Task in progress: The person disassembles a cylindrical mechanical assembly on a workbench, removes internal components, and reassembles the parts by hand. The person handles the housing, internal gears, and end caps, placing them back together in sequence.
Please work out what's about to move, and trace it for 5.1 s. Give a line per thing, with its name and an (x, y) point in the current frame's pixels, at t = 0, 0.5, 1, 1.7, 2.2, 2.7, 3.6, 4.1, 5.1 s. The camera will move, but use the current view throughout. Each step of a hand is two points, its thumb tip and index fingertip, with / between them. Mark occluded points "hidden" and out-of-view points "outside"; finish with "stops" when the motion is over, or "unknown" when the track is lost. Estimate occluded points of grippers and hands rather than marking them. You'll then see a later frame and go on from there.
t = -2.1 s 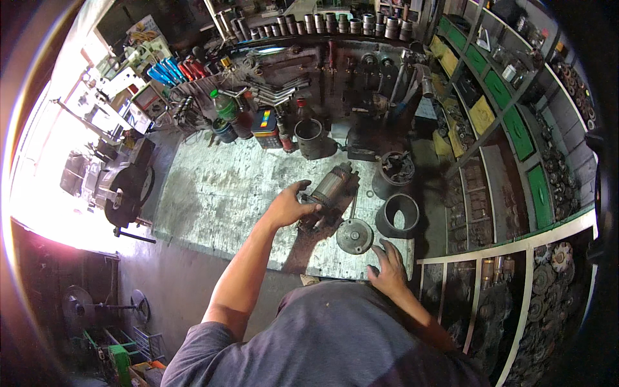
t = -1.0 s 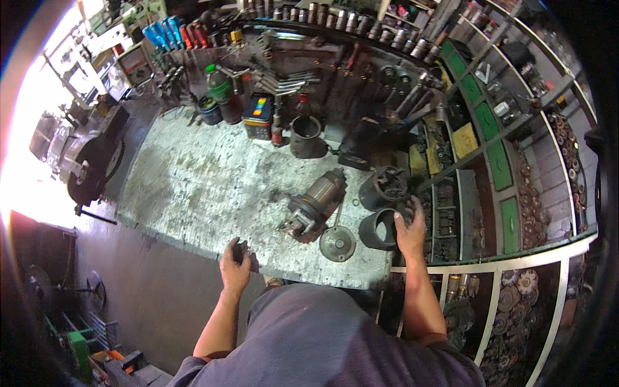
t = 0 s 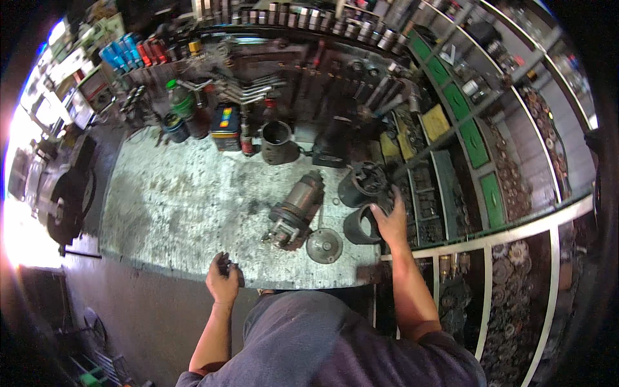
dark cylindrical motor housing with brush holder: (363, 184) (362, 183) (357, 184) (358, 178) (401, 180) (271, 277) (209, 236) (210, 236) (222, 259)
left hand: (231, 265)/(221, 253) (231, 272)/(220, 262) (363, 204)/(335, 183) (363, 196)/(339, 175) (402, 211)/(369, 163) (287, 306)/(238, 264) (204, 251)/(196, 222) (204, 249)/(196, 222) (218, 269)/(206, 246)
right hand: (372, 207)/(393, 186) (367, 204)/(377, 173) (358, 205)/(357, 169) (356, 199)/(355, 169) (391, 209)/(397, 156) (286, 298)/(277, 239) (213, 259)/(228, 214) (216, 259)/(232, 213) (247, 271)/(239, 244)

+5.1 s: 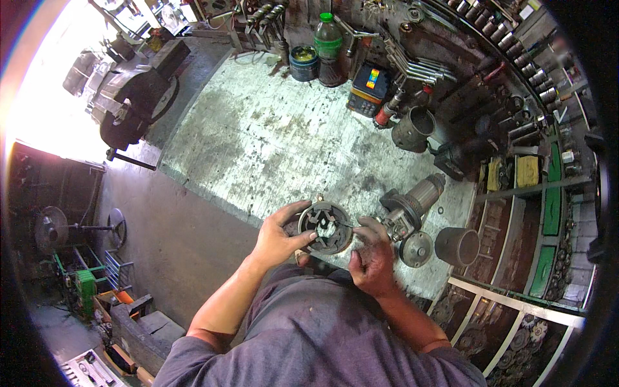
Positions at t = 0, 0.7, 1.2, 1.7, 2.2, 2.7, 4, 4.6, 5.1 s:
small carbon brush block: hidden hidden hidden hidden hidden hidden hidden (336, 222) (349, 230)
left hand: (313, 236)/(305, 206) (321, 226)/(320, 214) (317, 224)/(317, 206) (310, 225)/(309, 203) (309, 224)/(308, 203) (311, 224)/(309, 202) (311, 223)/(309, 203) (311, 224)/(309, 204) (326, 244)/(323, 221)
right hand: (346, 251)/(357, 222) (329, 230)/(333, 218) (328, 229)/(334, 218) (329, 225)/(336, 217) (330, 222)/(338, 213) (325, 225)/(331, 216) (322, 228)/(328, 219) (338, 221)/(341, 217) (360, 230)/(355, 229)

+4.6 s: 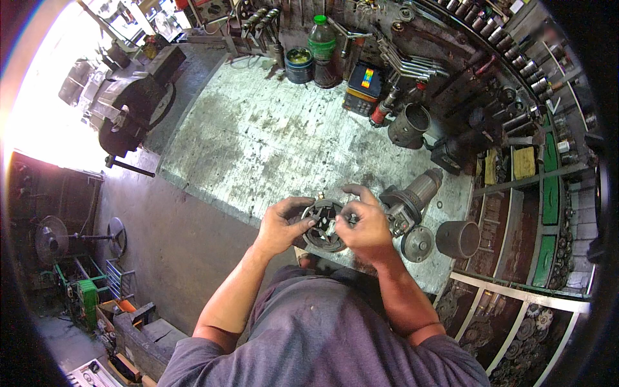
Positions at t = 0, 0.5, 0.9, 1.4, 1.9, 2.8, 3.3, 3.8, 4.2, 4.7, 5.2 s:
small carbon brush block: (338, 219) (350, 224) (366, 244) (394, 259) (399, 259) (401, 215) (379, 158) stops
left hand: (312, 223)/(310, 203) (329, 241)/(325, 218) (358, 243)/(354, 233) (391, 261)/(386, 250) (396, 261)/(392, 253) (306, 262)/(301, 253) (249, 220)/(248, 212) (306, 224)/(308, 210) (310, 225)/(312, 212) (317, 218)/(313, 207) (311, 217)/(309, 207)
right hand: (340, 218)/(342, 214) (362, 225)/(357, 225) (377, 244)/(365, 232) (392, 264)/(394, 248) (396, 263)/(397, 251) (401, 216)/(401, 202) (377, 156)/(388, 154) (323, 226)/(335, 215) (320, 219)/(327, 211) (325, 221)/(324, 211) unknown

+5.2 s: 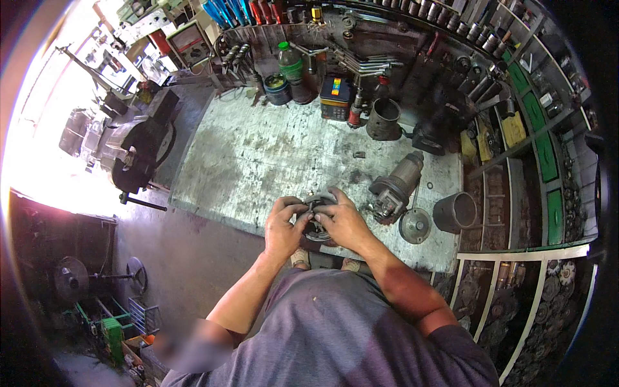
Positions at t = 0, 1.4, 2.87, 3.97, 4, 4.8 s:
dark cylindrical motor housing with brush holder: (318, 218) (306, 195) (318, 222) stops
left hand: (307, 216)/(304, 207) (306, 209)/(293, 175) (316, 246)/(302, 200) (310, 220)/(305, 210) stops

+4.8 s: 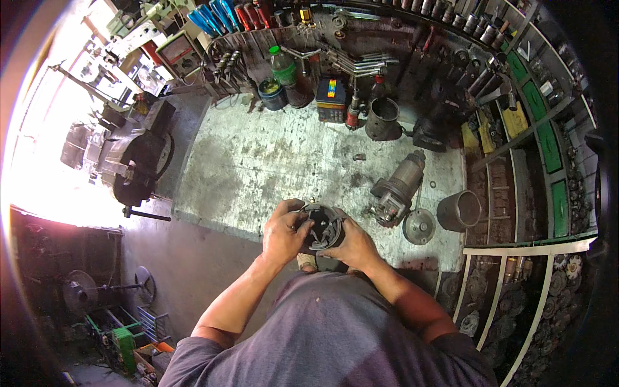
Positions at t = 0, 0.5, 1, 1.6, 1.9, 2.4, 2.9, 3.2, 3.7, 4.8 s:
dark cylindrical motor housing with brush holder: (319, 229) (318, 229) (317, 227) (304, 203) (303, 202) stops
left hand: (309, 223)/(305, 215) (309, 223)/(304, 214) (305, 221)/(301, 211) (286, 188)/(288, 185) (285, 186)/(286, 184) (286, 186)/(288, 182) (286, 187)/(287, 181) (286, 189)/(286, 181) (283, 185)/(285, 179) (281, 186)/(277, 181)
right hand: (320, 253)/(333, 209) (320, 253)/(335, 209) (315, 252)/(330, 204) (295, 211)/(306, 184) (292, 206)/(302, 181) (295, 209)/(303, 183) (294, 210)/(303, 185) (294, 212)/(301, 185) (292, 220)/(301, 188) (291, 217)/(310, 185)

